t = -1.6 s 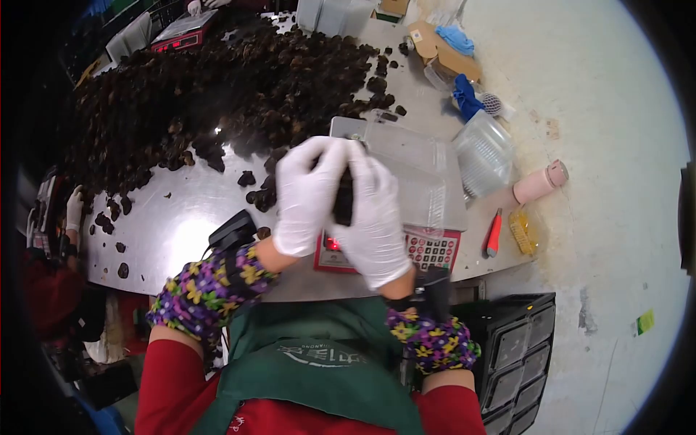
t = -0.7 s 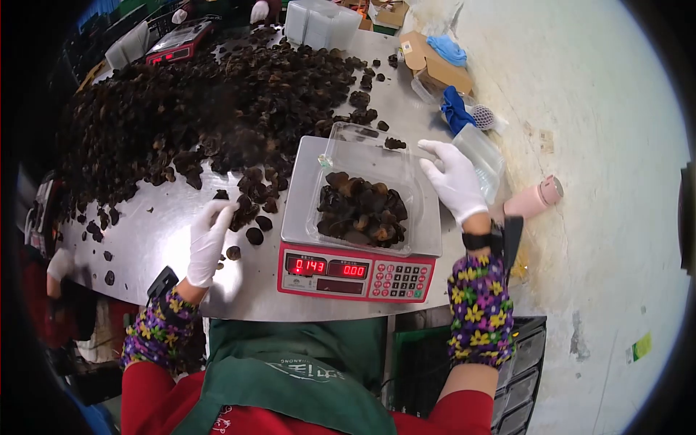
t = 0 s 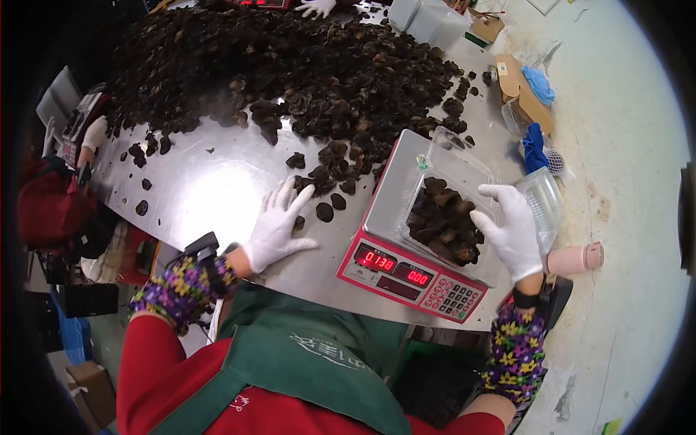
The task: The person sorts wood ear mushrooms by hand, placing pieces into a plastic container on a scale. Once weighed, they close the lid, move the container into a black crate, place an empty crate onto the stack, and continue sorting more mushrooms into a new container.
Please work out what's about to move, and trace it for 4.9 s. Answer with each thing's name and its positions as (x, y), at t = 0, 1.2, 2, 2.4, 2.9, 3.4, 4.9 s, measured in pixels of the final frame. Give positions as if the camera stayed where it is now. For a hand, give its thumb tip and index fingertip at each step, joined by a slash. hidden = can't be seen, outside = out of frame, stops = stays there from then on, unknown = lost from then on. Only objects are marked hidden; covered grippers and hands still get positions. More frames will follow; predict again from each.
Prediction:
clear plastic clamshell container: (448, 207) (448, 207) (448, 207) (448, 207) (447, 213) (448, 223) outside
left hand: (316, 243)/(310, 185) (469, 243)/(486, 207) (298, 230)/(302, 222) (367, 229)/(374, 206) (396, 222)/(397, 208) (401, 225)/(400, 223) (327, 292)/(335, 296)
right hand: (479, 212)/(486, 195) (510, 288)/(518, 277) (508, 247)/(506, 239) (519, 192)/(508, 185) (540, 195)/(516, 188) (478, 272)/(475, 268) outside

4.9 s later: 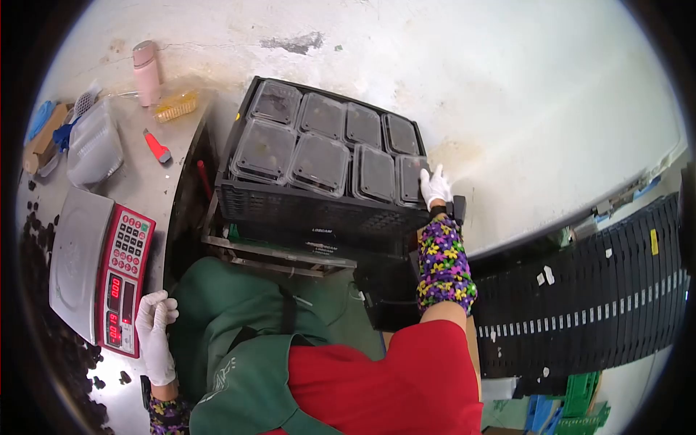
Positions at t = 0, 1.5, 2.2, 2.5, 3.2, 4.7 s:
black plastic crate: (389, 291) (413, 288) (529, 247) (518, 210) (294, 169) (185, 111)
left hand: (162, 302)/(166, 295) (212, 279)/(217, 275) (200, 301)/(206, 294) (226, 300)/(213, 259) (333, 292)/(340, 270) (171, 278)/(165, 264)
right hand: (419, 171)/(436, 167) (443, 303)/(442, 301) (616, 224)/(611, 220) (611, 78)/(591, 75) (278, 83)/(280, 79) (195, 158)/(187, 151)

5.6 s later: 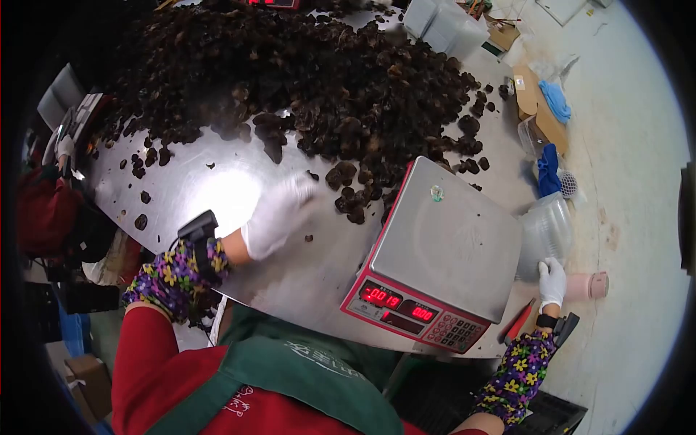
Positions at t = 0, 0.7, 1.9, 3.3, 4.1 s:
clear plastic clamshell container: (542, 237) (479, 249) (448, 241) stops
left hand: (318, 204)/(321, 196) (280, 208)/(282, 195) (294, 238)/(310, 188) (308, 236)/(302, 220) (298, 120)/(304, 86)
right hand: (541, 263)/(545, 263) (496, 280)/(500, 277) (328, 278)/(323, 259) (466, 317)/(473, 306) (277, 306)/(273, 279)

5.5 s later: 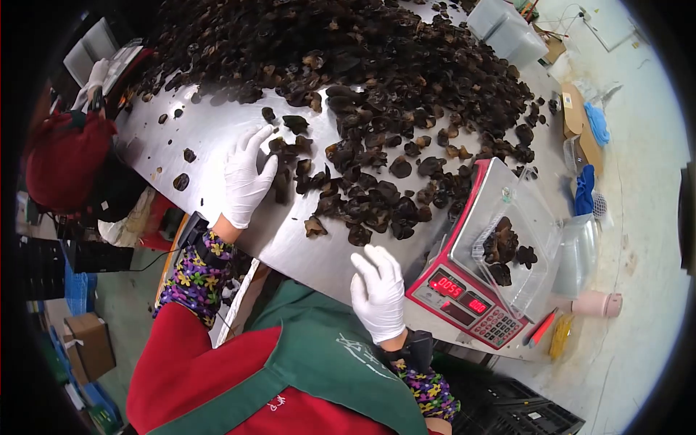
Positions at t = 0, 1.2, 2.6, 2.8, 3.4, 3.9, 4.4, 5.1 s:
handful of wood ear mushrooms: (364, 209) (346, 232) (512, 272) (506, 255) stops
left hand: (270, 161)/(272, 131) (334, 237)/(341, 204) (512, 292)/(543, 266) (512, 276)/(545, 239) (358, 178)/(363, 172) (516, 232)/(528, 229) (532, 258)/(550, 247) (479, 250)/(478, 229)
right hand: (357, 275)/(356, 254) (326, 262)/(338, 226) (548, 311)/(561, 301) (547, 325)/(556, 317) (538, 324)/(543, 318) (542, 316)/(547, 310) (543, 314)/(548, 308) (577, 249)/(561, 235)

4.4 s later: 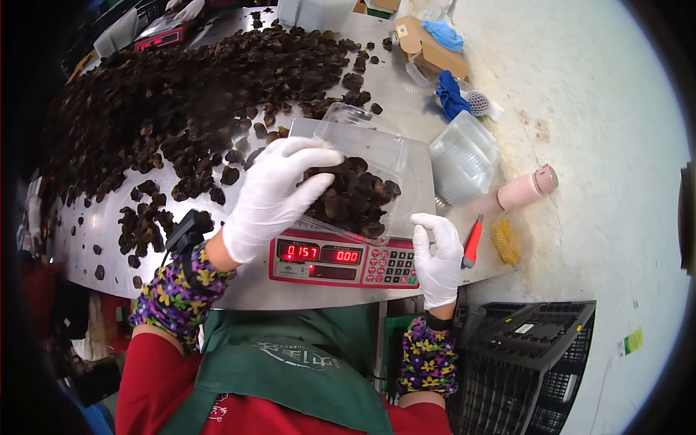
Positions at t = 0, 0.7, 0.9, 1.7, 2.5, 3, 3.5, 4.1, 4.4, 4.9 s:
clear plastic clamshell container: (355, 179) (347, 186) (350, 190) (350, 221) (569, 359) hidden hidden hidden hidden hidden
clear plastic clamshell container: hidden hidden hidden hidden hidden hidden hidden (446, 154) (344, 183) (329, 182)
handful of wood ear mushrooms: (353, 196) (353, 196) (353, 196) (352, 220) (568, 358) hidden hidden hidden hidden hidden
left hand: (322, 180)/(335, 158) (287, 204)/(289, 187) (284, 200)/(290, 189) (288, 255)/(278, 244) (355, 316)/(365, 309) (316, 274)/(327, 271) (222, 289)/(233, 277) (135, 227)/(135, 218) (137, 211)/(138, 205) (116, 301)/(102, 290)
right hand: (417, 228)/(417, 219) (437, 146)/(414, 144) (440, 164)/(417, 155) (395, 273)/(400, 271) (587, 360)/(581, 356) (595, 355)/(598, 340) (469, 174)/(469, 164) (483, 158)/(486, 158) (360, 237)/(362, 225) (233, 300)/(219, 287)

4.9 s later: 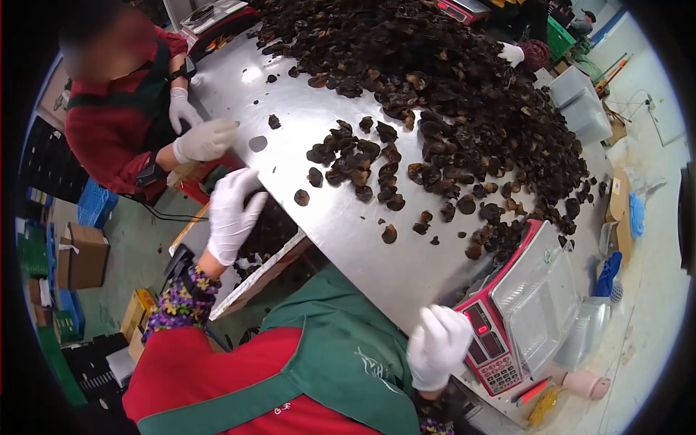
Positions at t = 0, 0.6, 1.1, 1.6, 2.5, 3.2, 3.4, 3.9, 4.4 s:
small bunch of wood ear mushrooms: hidden hidden hidden (361, 162) (395, 235) (418, 260) (536, 299) (551, 349) (529, 318)
left hand: (264, 194)/(260, 171) (335, 189)/(325, 183) (337, 193)/(335, 186) (269, 208)/(260, 187) (290, 204)/(274, 160) (355, 182)/(363, 173) (368, 186)/(381, 178) (548, 342)/(549, 335) (442, 162)/(450, 147)
right hand: (421, 325)/(428, 311) (387, 287)/(387, 276) (359, 189)/(364, 164) (356, 183)/(358, 165) (402, 250)/(406, 241) (429, 278)/(434, 265) (534, 325)/(543, 314) (546, 352)/(565, 337) (530, 352)/(542, 334)

